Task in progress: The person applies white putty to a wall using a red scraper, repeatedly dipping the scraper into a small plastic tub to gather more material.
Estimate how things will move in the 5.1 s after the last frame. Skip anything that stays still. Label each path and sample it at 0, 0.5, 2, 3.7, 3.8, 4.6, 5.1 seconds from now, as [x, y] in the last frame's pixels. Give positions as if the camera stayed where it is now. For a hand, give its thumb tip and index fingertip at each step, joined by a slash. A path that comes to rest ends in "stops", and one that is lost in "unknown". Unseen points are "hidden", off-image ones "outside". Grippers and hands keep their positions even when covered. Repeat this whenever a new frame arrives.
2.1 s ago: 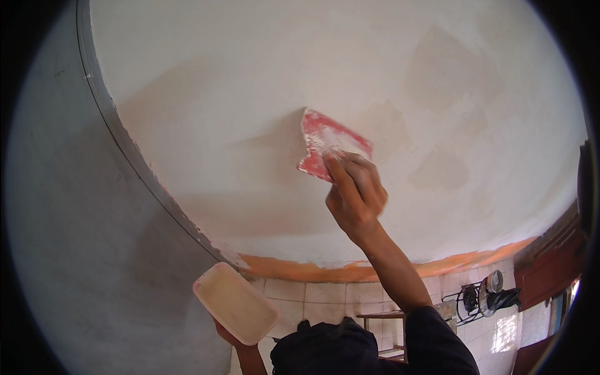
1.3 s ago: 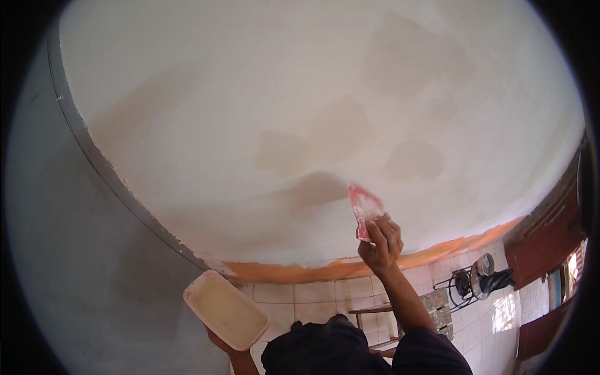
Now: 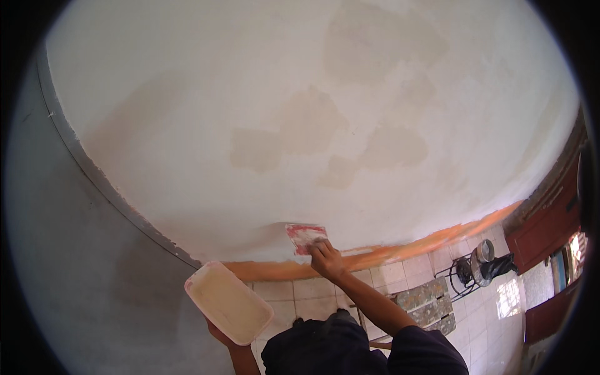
red putty scraper: [307, 238] [333, 194] [387, 136] [307, 241] [311, 244] [353, 253] [317, 281]
pink plastic putty tub: [229, 303] [231, 304] [227, 302] [245, 307] [249, 306] [299, 300] [292, 300]
left hand: [206, 312]/[214, 294] [208, 312]/[216, 294] [204, 310]/[213, 290] [216, 307]/[227, 285] [219, 305]/[230, 283] [266, 292]/[285, 279] [268, 293]/[288, 280]
right hand: [316, 250]/[310, 249] [336, 215]/[330, 210] [391, 164]/[397, 154] [325, 238]/[317, 227] [330, 241]/[321, 231] [369, 259]/[362, 244] [345, 283]/[334, 286]

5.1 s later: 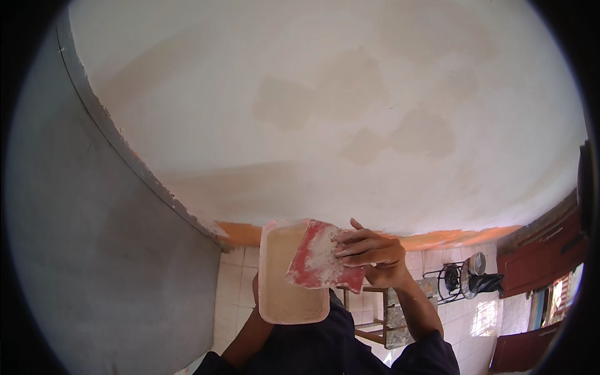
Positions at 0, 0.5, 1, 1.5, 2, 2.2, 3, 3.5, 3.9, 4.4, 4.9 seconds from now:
red putty scraper: [326, 257] [339, 271] [396, 227] [338, 209] [336, 248] [338, 265] [338, 266] [341, 248] [366, 226] [408, 191] [473, 164]
pink plastic putty tub: [292, 272] [287, 275] [277, 267] [297, 274] [297, 275] [298, 269] [299, 269] [298, 268] [281, 266] [265, 268] [275, 264]
left hand: [268, 260]/[291, 250] [264, 262]/[288, 251] [248, 259]/[270, 246] [256, 257]/[282, 245] [259, 257]/[283, 245] [261, 253]/[283, 242] [263, 253]/[286, 241] [256, 258]/[283, 244] [245, 258]/[269, 241] [232, 257]/[253, 237] [243, 249]/[264, 231]
right hand: [355, 264]/[345, 265] [368, 279]/[357, 281] [397, 234]/[399, 225] [341, 192]/[330, 181] [333, 236]/[322, 227] [337, 252]/[324, 246] [342, 238]/[339, 241] [361, 250]/[357, 236] [381, 242]/[375, 230] [419, 210]/[415, 199] [483, 183]/[478, 175]

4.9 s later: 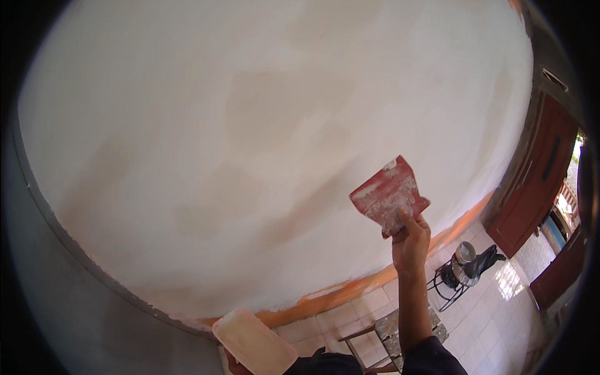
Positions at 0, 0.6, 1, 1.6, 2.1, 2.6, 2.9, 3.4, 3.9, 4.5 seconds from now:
red putty scraper: [390, 196] [384, 134] [413, 128] [399, 155] [372, 193] [385, 137] [364, 222] [384, 287] [401, 292] [381, 313]
pink plastic putty tub: [254, 344] [282, 337] [290, 338] [295, 342] [301, 340] [310, 348] [303, 346] [336, 329] [348, 329] [360, 334]
left hand: [222, 339]/[235, 320] [252, 331]/[264, 311] [260, 337]/[270, 315] [261, 352]/[268, 329] [268, 352]/[275, 328] [281, 363]/[287, 337] [272, 359]/[281, 336] [299, 340]/[310, 318] [314, 336]/[323, 315] [320, 345]/[336, 322]
right hand: [406, 208]/[400, 202] [384, 159]/[379, 141] [423, 151]/[423, 133] [411, 172]/[407, 158] [379, 208]/[370, 201] [384, 164]/[382, 148] [375, 233]/[368, 225] [398, 273]/[387, 271] [415, 280]/[410, 275] [389, 313]/[385, 297]

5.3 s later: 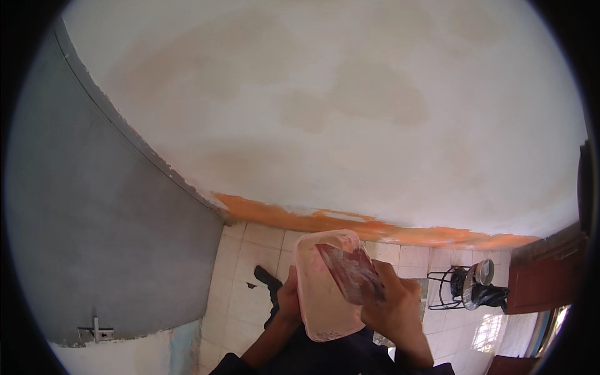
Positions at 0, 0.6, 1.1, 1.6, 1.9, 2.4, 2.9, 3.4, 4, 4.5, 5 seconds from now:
red putty scraper: [352, 274] [336, 266] [351, 280] [319, 290] [307, 292] [328, 297] [339, 286] [330, 286] [327, 295] [338, 290] [327, 291]
pink plastic putty tub: [331, 285] [331, 293] [326, 289] [319, 293] [316, 295] [320, 296] stops
left hand: [288, 268]/[318, 255] [290, 273]/[320, 265] [276, 275]/[307, 265] unknown
right hand: [363, 283]/[368, 265] [344, 277]/[344, 264] [361, 289]/[371, 263] [320, 299]/[328, 275] [310, 307]/[318, 282] [333, 312]/[342, 287] [348, 289]/[353, 276] [331, 302]/[337, 284] [338, 300]/[343, 283] [348, 295]/[353, 283] [332, 293]/[337, 283]

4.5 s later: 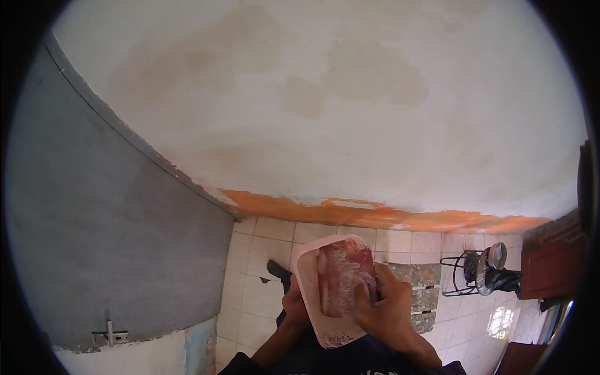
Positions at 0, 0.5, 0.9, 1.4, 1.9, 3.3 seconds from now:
red putty scraper: [346, 277] [334, 278] [330, 277] [325, 283] [348, 281] [332, 275]
pink plastic putty tub: [333, 290] [332, 288] [330, 287] [332, 289] [322, 284] [320, 277]
left hand: [287, 278]/[315, 262] [289, 277]/[317, 260] [285, 279]/[313, 259] [282, 278]/[308, 262] [279, 273]/[300, 257] [274, 270]/[298, 252]
right hand: [356, 281]/[361, 268] [340, 280]/[344, 269] [334, 282]/[339, 274] [329, 288]/[332, 270] [365, 276]/[361, 260] [341, 283]/[346, 267]

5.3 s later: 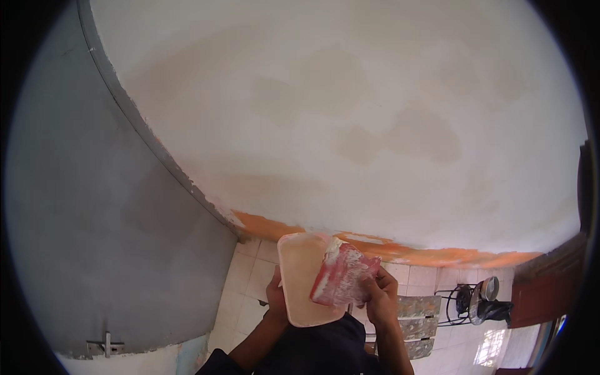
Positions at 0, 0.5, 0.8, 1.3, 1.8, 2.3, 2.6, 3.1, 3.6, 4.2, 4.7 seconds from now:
red putty scraper: [344, 276] [303, 265] [299, 270] [300, 271] [307, 253] [292, 257] [295, 258] [310, 245] [306, 204] [298, 175] [313, 199]
pink plastic putty tub: [310, 279] [269, 262] [262, 261] [258, 258] [240, 251] [246, 263] [249, 266] [237, 260] [213, 254] [210, 250] [207, 251]
left hand: [278, 268]/[304, 259] [244, 245]/[267, 241] [239, 243]/[259, 240] [234, 239]/[255, 236] [236, 239]/[263, 239] [244, 257]/[270, 269] [241, 256]/[271, 270] [218, 247]/[255, 246] [197, 247]/[227, 239] [194, 243]/[224, 236] [190, 243]/[221, 237]
right hand: [361, 279]/[360, 269] [314, 267]/[315, 257] [308, 266]/[309, 257] [310, 267]/[312, 257] [322, 251]/[320, 239] [305, 252]/[302, 240] [307, 253]/[303, 242] [321, 253]/[317, 241] [309, 211]/[311, 208] [310, 179]/[304, 179] [319, 204]/[322, 202]

